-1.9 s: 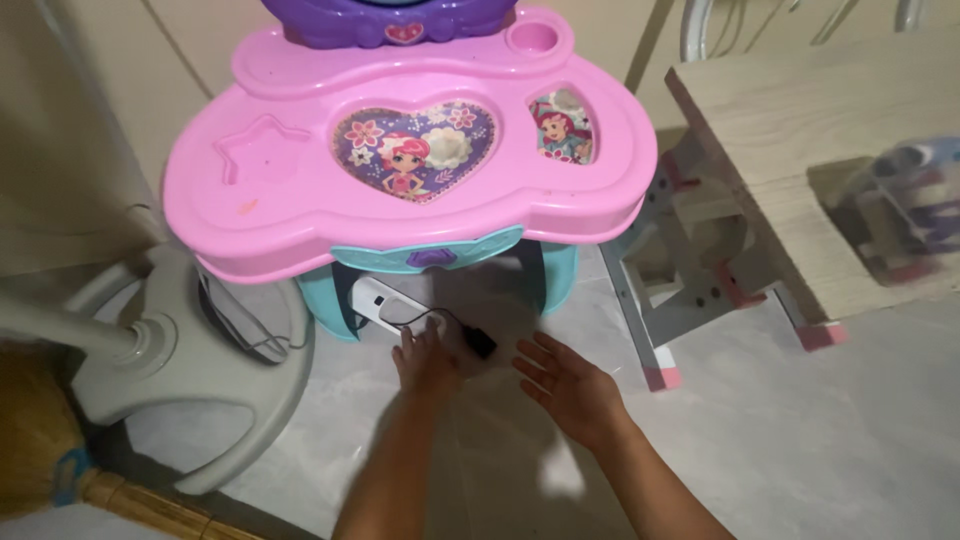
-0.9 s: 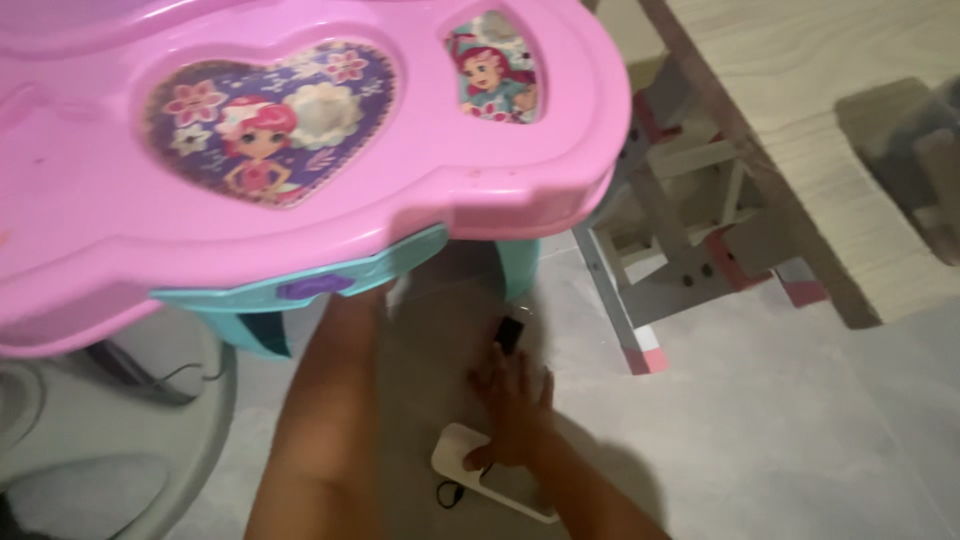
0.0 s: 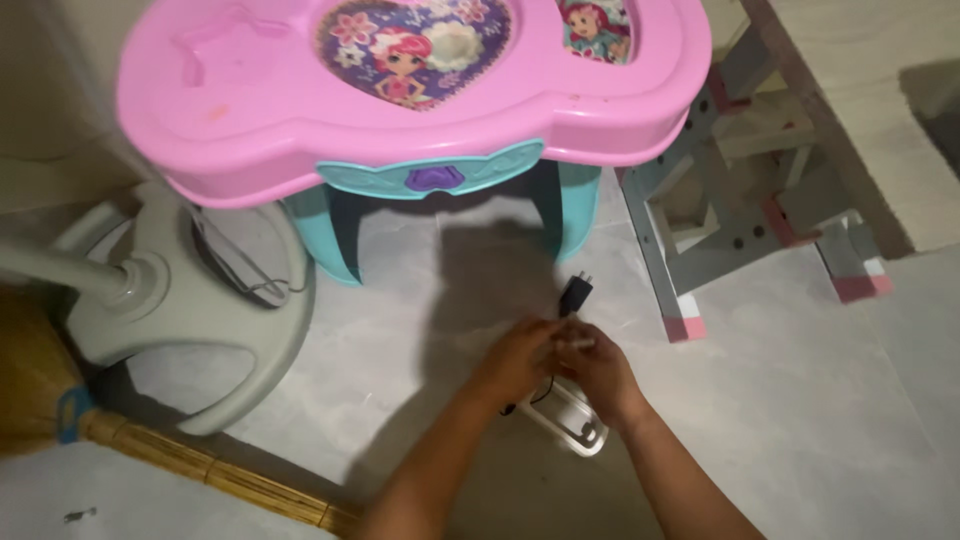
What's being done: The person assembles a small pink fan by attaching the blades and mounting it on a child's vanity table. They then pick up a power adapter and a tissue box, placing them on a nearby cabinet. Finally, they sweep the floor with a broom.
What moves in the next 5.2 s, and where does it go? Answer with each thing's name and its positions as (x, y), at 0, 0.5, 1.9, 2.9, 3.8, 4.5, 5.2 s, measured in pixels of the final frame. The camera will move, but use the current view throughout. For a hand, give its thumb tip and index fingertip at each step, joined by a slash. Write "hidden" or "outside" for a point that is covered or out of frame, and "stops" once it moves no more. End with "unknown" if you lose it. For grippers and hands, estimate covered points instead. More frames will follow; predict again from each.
white plastic device with cord: (562, 415) (556, 425) (667, 308) (871, 109) outside outside hidden
small clear bottle with white wick: (578, 343) (624, 392) outside outside outside outside hidden
left hand: (554, 362)/(559, 322) (524, 452)/(513, 406) (644, 324)/(609, 305) (782, 285)/(703, 181) outside outside unknown
right hand: (566, 346)/(565, 320) (627, 383)/(624, 365) outside/(839, 305) unknown

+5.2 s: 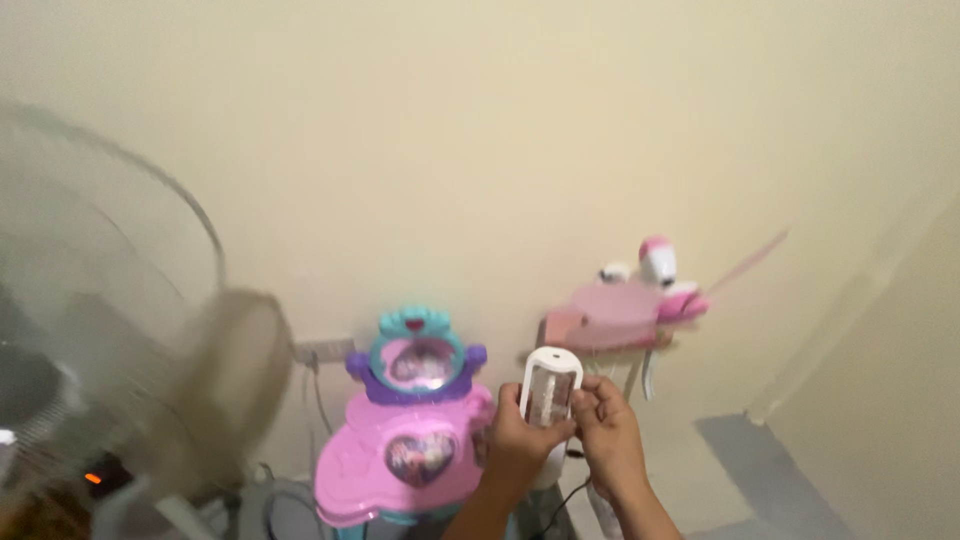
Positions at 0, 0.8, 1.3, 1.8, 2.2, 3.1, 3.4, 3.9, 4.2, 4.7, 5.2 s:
white plastic device with cord: (549, 408) (454, 137) outside hidden hidden hidden hidden hidden hidden hidden hidden
black power adapter: hidden hidden (238, 302) outside outside hidden hidden hidden hidden hidden hidden
small clear bottle with white wick: (549, 396) (465, 103) (76, 33) hidden hidden hidden hidden hidden hidden hidden hidden
left hand: (573, 423)/(538, 391) (491, 87)/(461, 76) (40, 39)/(84, 26) unknown
right hand: (579, 392)/(572, 384) (524, 119)/(511, 118) (170, 32)/(159, 34) outside unknown

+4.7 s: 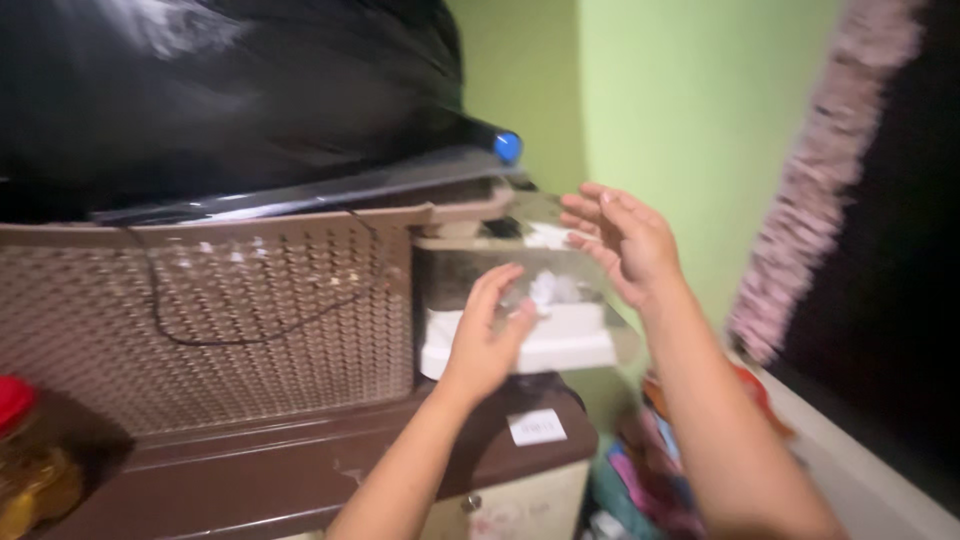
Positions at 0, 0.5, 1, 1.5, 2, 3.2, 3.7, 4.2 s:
left hand: (529, 308)/(519, 269) (503, 360)/(595, 347) outside outside outside outside outside outside
right hand: (606, 199)/(583, 192) (771, 406)/(705, 382) outside unknown

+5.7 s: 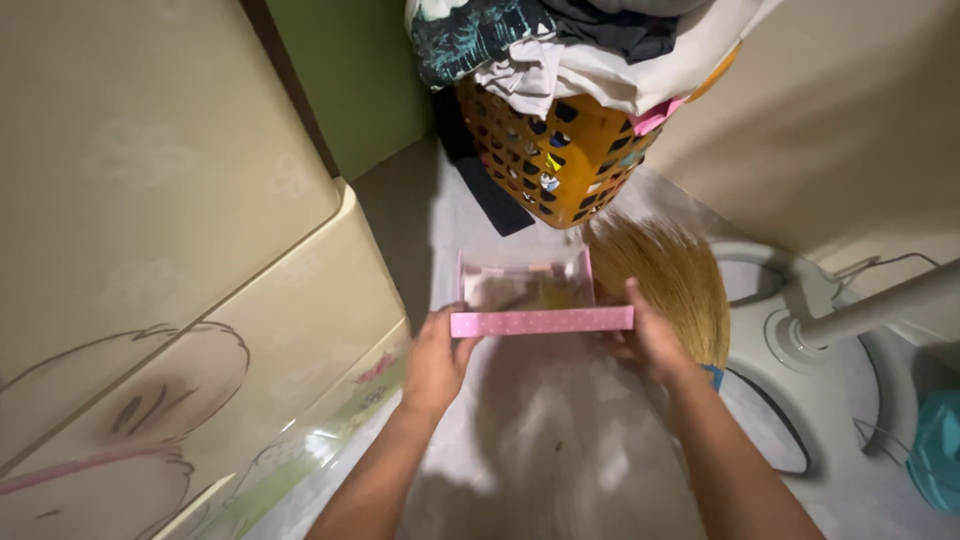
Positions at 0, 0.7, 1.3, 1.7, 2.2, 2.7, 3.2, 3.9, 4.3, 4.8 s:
pink cardboard box: (533, 297) (560, 358) hidden hidden hidden hidden hidden hidden hidden hidden
left hand: (475, 337)/(453, 309) (487, 339)/(475, 328) outside unknown
right hand: (628, 290)/(607, 288) (621, 350)/(614, 345) outside unknown

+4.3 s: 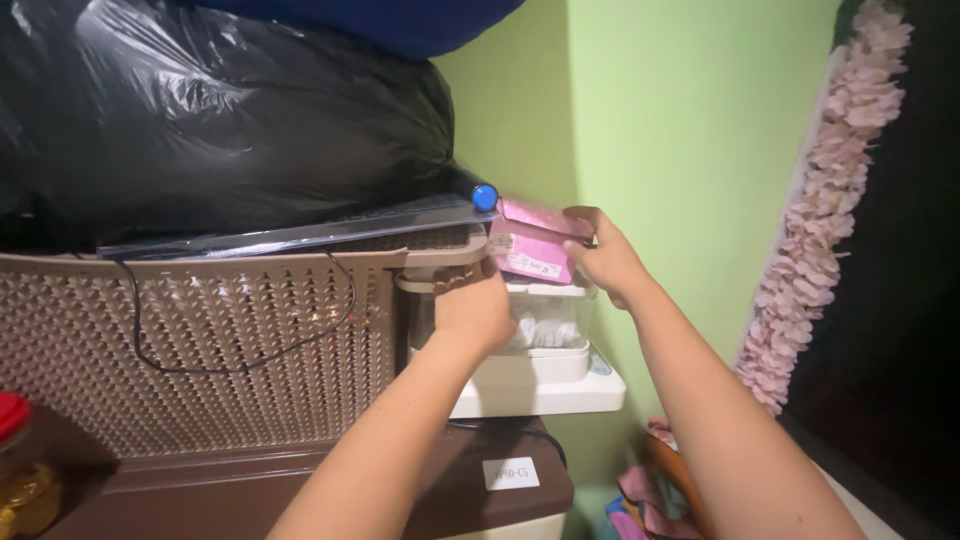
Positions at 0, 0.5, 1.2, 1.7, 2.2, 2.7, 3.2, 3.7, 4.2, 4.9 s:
pink cardboard box: (537, 241) (551, 259) hidden hidden hidden hidden hidden hidden hidden hidden
left hand: (506, 313)/(484, 247) (569, 333)/(570, 302) outside outside outside outside outside outside outside outside
right hand: (568, 247)/(571, 215) (680, 310)/(657, 290) outside outside outside outside outside outside outside outside

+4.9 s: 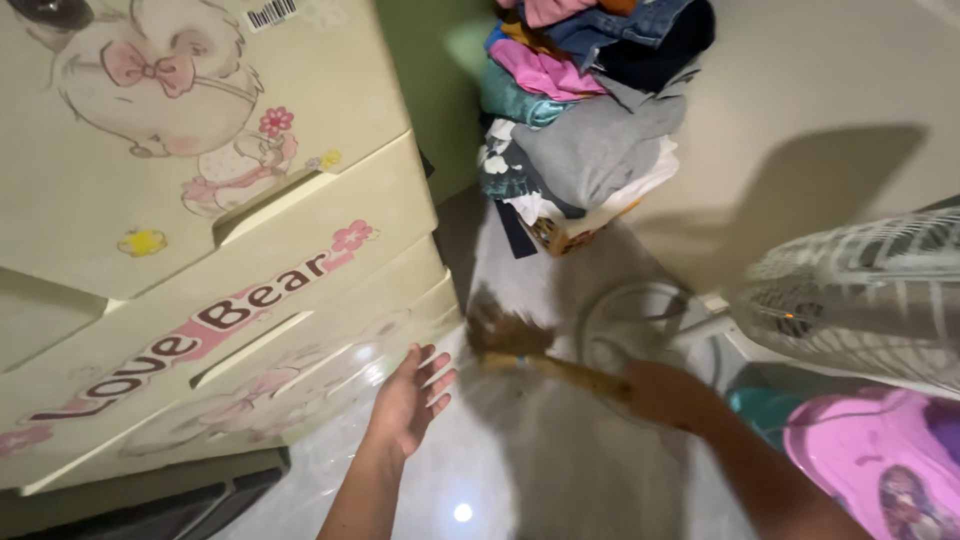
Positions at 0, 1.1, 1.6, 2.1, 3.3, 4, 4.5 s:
straw broom: (528, 360) (532, 521) outside outside outside outside outside
left hand: (415, 350)/(435, 350) (372, 490)/(389, 479) (403, 510)/(417, 498) outside/(504, 534) outside outside outside
right hand: (617, 406)/(611, 393) (647, 529)/(640, 493) outside outside outside outside outside

